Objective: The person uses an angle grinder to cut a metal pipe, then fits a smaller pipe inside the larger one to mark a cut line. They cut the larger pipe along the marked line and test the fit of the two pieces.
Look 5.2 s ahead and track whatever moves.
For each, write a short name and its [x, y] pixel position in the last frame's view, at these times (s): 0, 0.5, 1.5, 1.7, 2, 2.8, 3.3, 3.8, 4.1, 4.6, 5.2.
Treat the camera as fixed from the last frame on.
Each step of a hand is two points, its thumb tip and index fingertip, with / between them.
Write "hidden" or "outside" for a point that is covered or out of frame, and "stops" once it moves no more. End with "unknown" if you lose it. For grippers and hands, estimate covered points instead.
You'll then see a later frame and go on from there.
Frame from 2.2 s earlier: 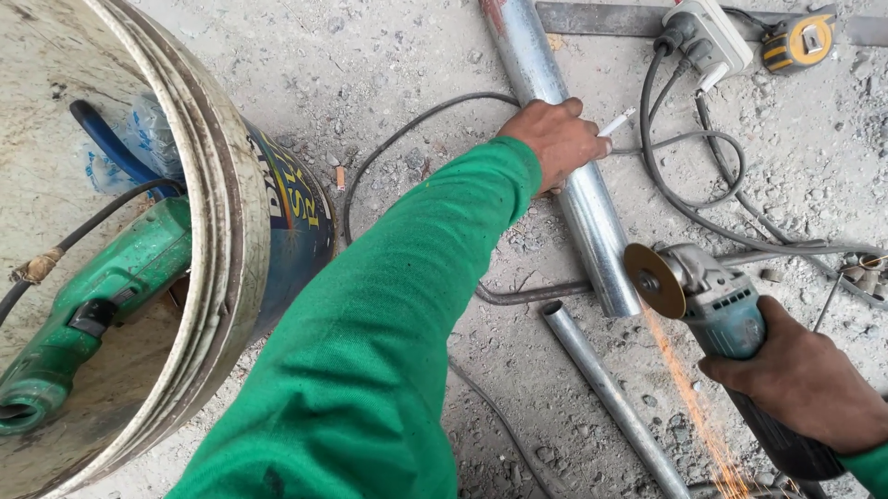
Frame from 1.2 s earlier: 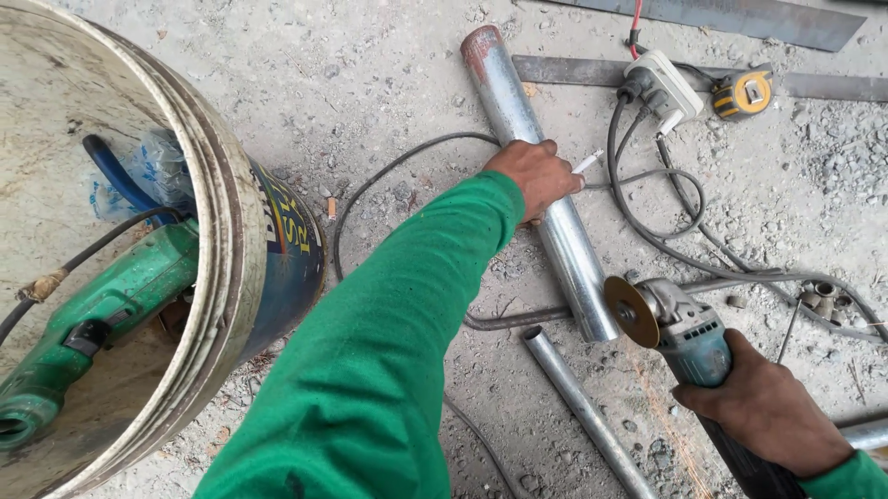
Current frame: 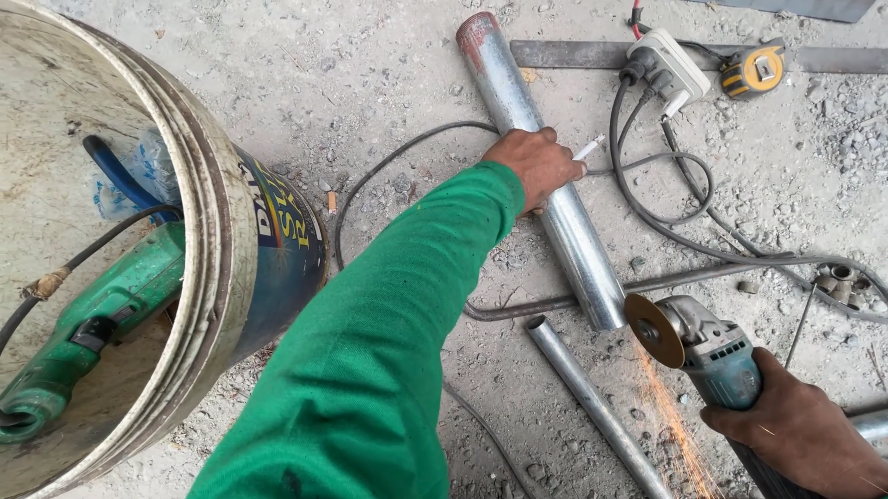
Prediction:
teal angle grinder: [730, 385] [734, 395] [710, 341] [722, 356] [733, 379] [721, 348] [709, 329] [722, 355] [734, 372] [736, 386] [714, 336]
right hand: [702, 415]/[743, 366] [709, 426]/[748, 387] [685, 373]/[714, 339] [695, 388]/[723, 362] [710, 410]/[743, 383] [694, 377]/[718, 345] [682, 358]/[723, 298] [699, 387]/[728, 356] [709, 405]/[740, 367] [717, 420]/[741, 383] [690, 367]/[720, 340]

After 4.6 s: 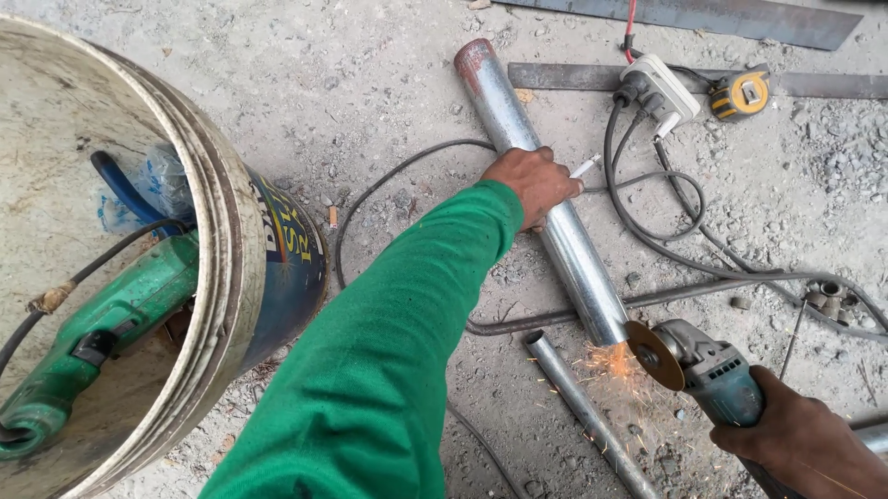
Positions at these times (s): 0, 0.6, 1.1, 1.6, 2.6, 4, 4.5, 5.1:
teal angle grinder: [733, 402] [710, 351] [704, 346] [723, 373] [708, 344] [729, 398] [721, 374] [709, 351]
right hand: [714, 436]/[737, 399] [687, 382]/[716, 356] [680, 379]/[710, 349] [697, 405]/[726, 373] [679, 375]/[712, 319] [709, 429]/[734, 400] [710, 413]/[708, 396] [691, 387]/[699, 376]

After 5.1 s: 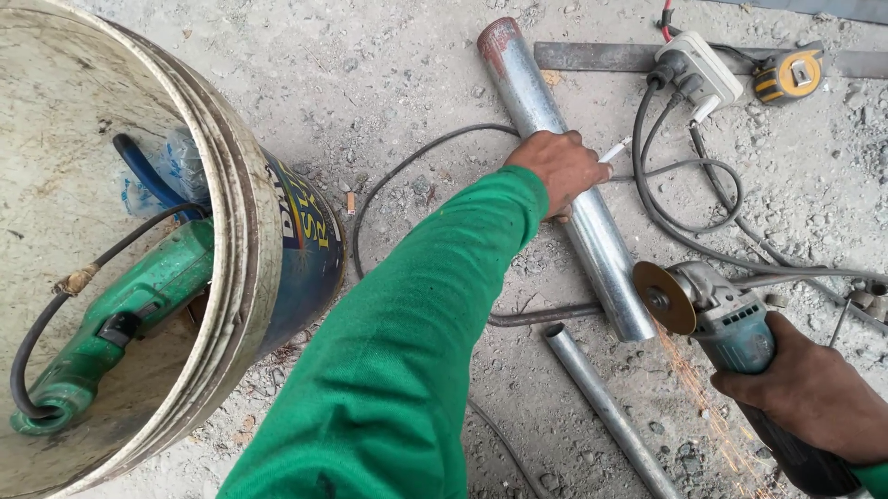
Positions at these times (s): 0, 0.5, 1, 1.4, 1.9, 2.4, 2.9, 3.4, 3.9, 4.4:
teal angle grinder: [744, 351] [754, 364] [755, 377] [754, 371] [739, 343] [741, 347] [752, 381] [771, 391] [767, 385] [756, 378]
right hand: [722, 388]/[731, 376] [724, 394]/[761, 373] [729, 408]/[766, 379] [727, 401]/[760, 375] [710, 375]/[745, 343] [713, 379]/[748, 340] [725, 407]/[762, 379] [741, 421]/[771, 396] [742, 414]/[773, 392] [731, 408]/[766, 387]

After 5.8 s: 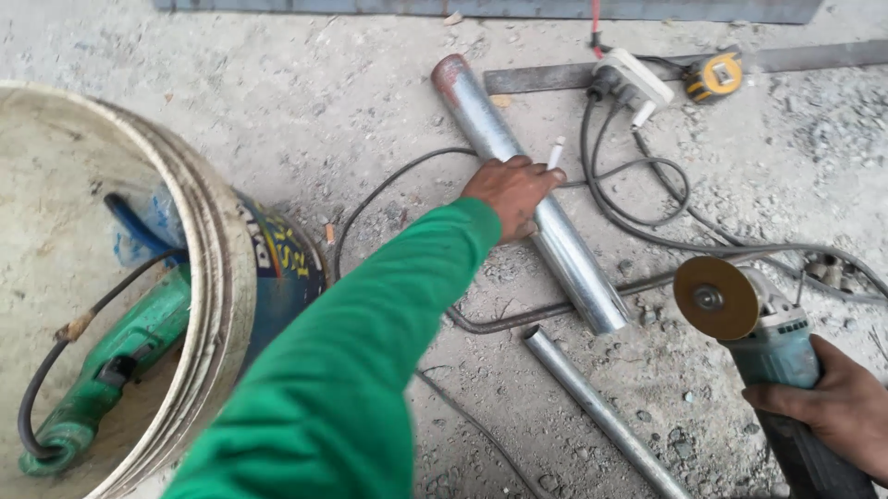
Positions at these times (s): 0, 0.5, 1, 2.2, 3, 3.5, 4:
teal angle grinder: [777, 367] [752, 473] [728, 490] [708, 497] outside [711, 430] [737, 429]
wide galvanized pipe with red end: [530, 195] [531, 198] [531, 198] [525, 213] [550, 222] stops
right hand: [748, 395]/[763, 356] [744, 472]/[744, 455] [730, 489]/[725, 458] outside/[706, 463] outside/[709, 464] [727, 427]/[727, 413] [753, 423]/[717, 394]

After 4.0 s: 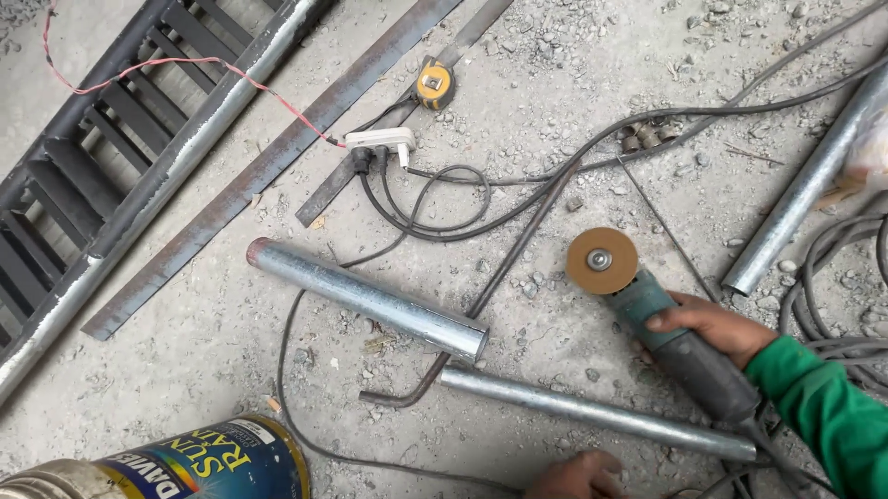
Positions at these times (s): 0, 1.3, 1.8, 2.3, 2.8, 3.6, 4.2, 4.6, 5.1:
teal angle grinder: [663, 330] [685, 320] [685, 320] [685, 320] [685, 320] [685, 320] [685, 320] [690, 318] [634, 316]
wide galvanized pipe with red end: [368, 298] [365, 298] [369, 293] [377, 283] [378, 279] [381, 280] [363, 291] [345, 297] [279, 328]
narrow galvanized pipe: [597, 413] [592, 414] [596, 438] [595, 410] [604, 378] [605, 381] [548, 441] [473, 484] [473, 484]
right hand: [651, 324]/[630, 311] [627, 442]/[620, 399] [666, 488]/[658, 443] [644, 471]/[636, 423] [617, 428]/[607, 383] [634, 446]/[624, 405] [605, 477]/[591, 438] [678, 361]/[715, 310] [641, 364]/[644, 329]

